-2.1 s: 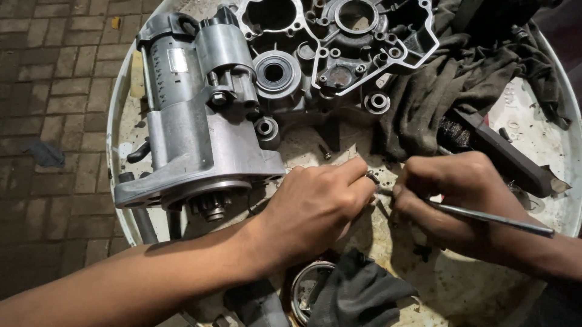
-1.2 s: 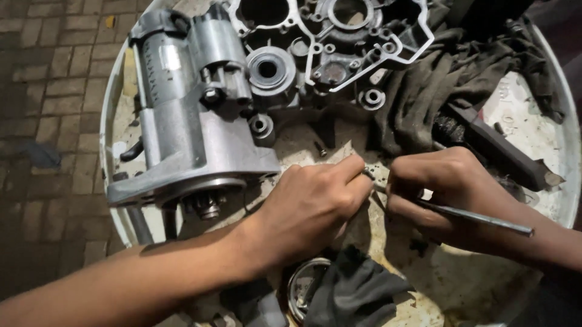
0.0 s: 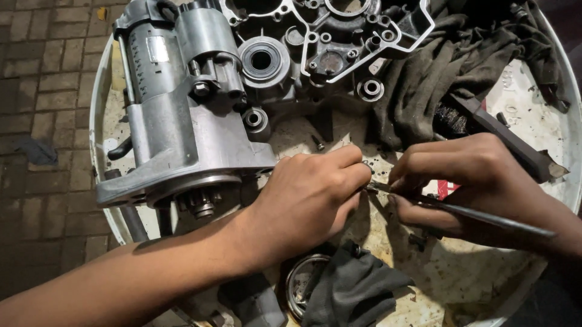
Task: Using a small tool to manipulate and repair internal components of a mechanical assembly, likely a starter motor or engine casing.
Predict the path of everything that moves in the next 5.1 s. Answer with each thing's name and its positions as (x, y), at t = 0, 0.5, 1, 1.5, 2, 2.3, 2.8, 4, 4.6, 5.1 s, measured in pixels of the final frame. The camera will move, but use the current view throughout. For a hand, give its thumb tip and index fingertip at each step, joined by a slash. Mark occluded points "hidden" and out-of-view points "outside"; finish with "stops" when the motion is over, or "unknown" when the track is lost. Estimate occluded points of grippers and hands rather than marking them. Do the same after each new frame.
thin metal-handled wire brush: (462, 211) (463, 221) (465, 229) (462, 233) (489, 225) (489, 184) (484, 184) (442, 222) (434, 233) (431, 228)
small dark bolt: (371, 189) hidden hidden hidden hidden hidden (344, 157) stops
left hand: (357, 193)/(348, 187) (358, 187)/(346, 192) (355, 190)/(346, 192) (356, 184)/(345, 194) (343, 162)/(344, 183) (368, 201)/(356, 193) (367, 215)/(350, 220) (312, 176)/(326, 188) (343, 180)/(331, 191) (336, 175)/(329, 188)
right hand: (384, 202)/(396, 195) (387, 209)/(414, 208) (392, 197)/(418, 205) (393, 206)/(423, 208) (401, 185)/(425, 191) (421, 153)/(448, 156) (417, 155)/(445, 160) (367, 196)/(403, 200) (367, 202)/(401, 206) (367, 193)/(394, 201)

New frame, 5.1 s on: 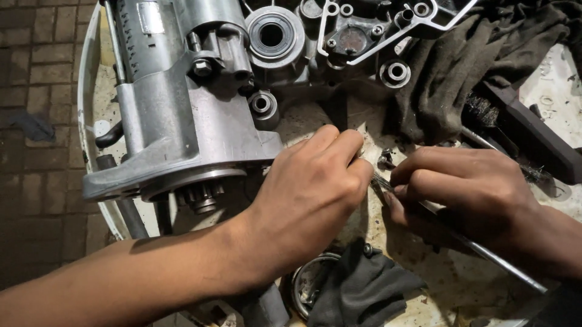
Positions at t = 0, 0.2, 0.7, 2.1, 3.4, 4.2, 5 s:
thin metal-handled wire brush: (459, 237) (466, 236) (459, 257) (474, 243) (462, 229) (462, 235) (445, 242)
left hand: (352, 170)/(344, 185) (359, 178)/(349, 186) (361, 175)/(349, 191) (352, 175)/(352, 185) (350, 167)/(343, 182) (364, 167)/(344, 186) (359, 165)/(344, 185)
right hand: (387, 194)/(417, 203) (391, 193)/(418, 200) (390, 224)/(415, 220) (389, 205)/(422, 208) (391, 184)/(417, 195) (389, 202)/(416, 199) (390, 204)/(402, 197)

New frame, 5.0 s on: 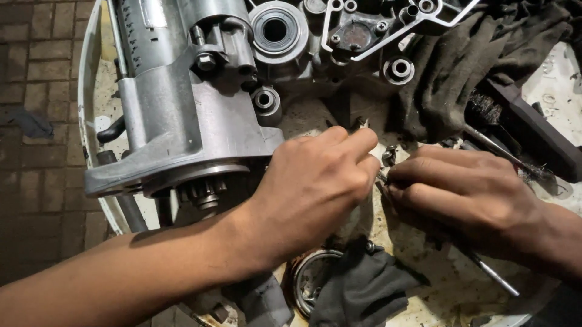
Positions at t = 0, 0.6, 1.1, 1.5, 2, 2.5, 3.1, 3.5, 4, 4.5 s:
thin metal-handled wire brush: (449, 239) (457, 226) (457, 243) (463, 236) (464, 232) (464, 230) (465, 236) (468, 229) (471, 234) (467, 225)
right hand: (394, 201)/(405, 194) (384, 184)/(415, 188) (388, 212)/(409, 205) (386, 196)/(423, 201) (388, 198)/(424, 199) (388, 188)/(419, 197) (391, 199)/(417, 198) (392, 190)/(413, 193) (388, 197)/(424, 198) (391, 181)/(417, 189)

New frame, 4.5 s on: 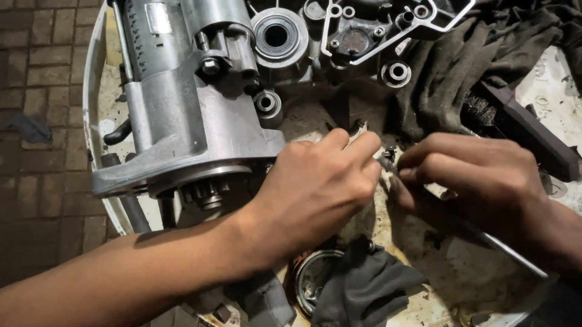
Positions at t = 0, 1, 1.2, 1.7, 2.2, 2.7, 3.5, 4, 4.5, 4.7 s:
thin metal-handled wire brush: (465, 223) (460, 219) (451, 224) (458, 237) (454, 220) (451, 221) (463, 217) (457, 216) (502, 192) (521, 182)
left hand: (373, 164)/(348, 180) (351, 157)/(351, 176) (354, 162)/(349, 177) (358, 161)/(346, 177) (355, 164)/(349, 174) (352, 161)/(347, 175) (354, 162)/(353, 171) (353, 161)/(350, 176) (356, 154)/(346, 175) (380, 159)/(370, 161)
right hand: (390, 180)/(416, 189) (391, 175)/(417, 183) (385, 179)/(411, 184) (382, 197)/(417, 204) (383, 185)/(414, 189) (383, 184)/(410, 186) (391, 180)/(423, 184) (385, 182)/(413, 186) (426, 151)/(461, 168) (455, 134)/(477, 153)

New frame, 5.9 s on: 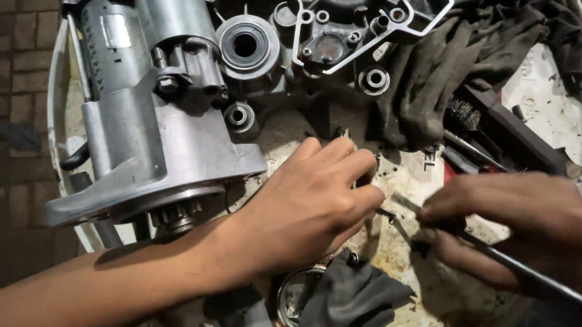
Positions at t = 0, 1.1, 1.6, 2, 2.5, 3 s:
thin metal-handled wire brush: (486, 249) (548, 225) (496, 258) (484, 256) (482, 279) (482, 287)
left hand: (370, 207)/(355, 205) (428, 205)/(420, 204) (368, 201)/(373, 190) (367, 192)/(353, 201) (378, 184)/(353, 214) (381, 189)/(361, 208)
right hand: (427, 232)/(421, 222) (493, 179)/(522, 185) (422, 213)/(449, 226) (414, 218)/(443, 229) (411, 228)/(441, 242) (407, 243)/(430, 245)

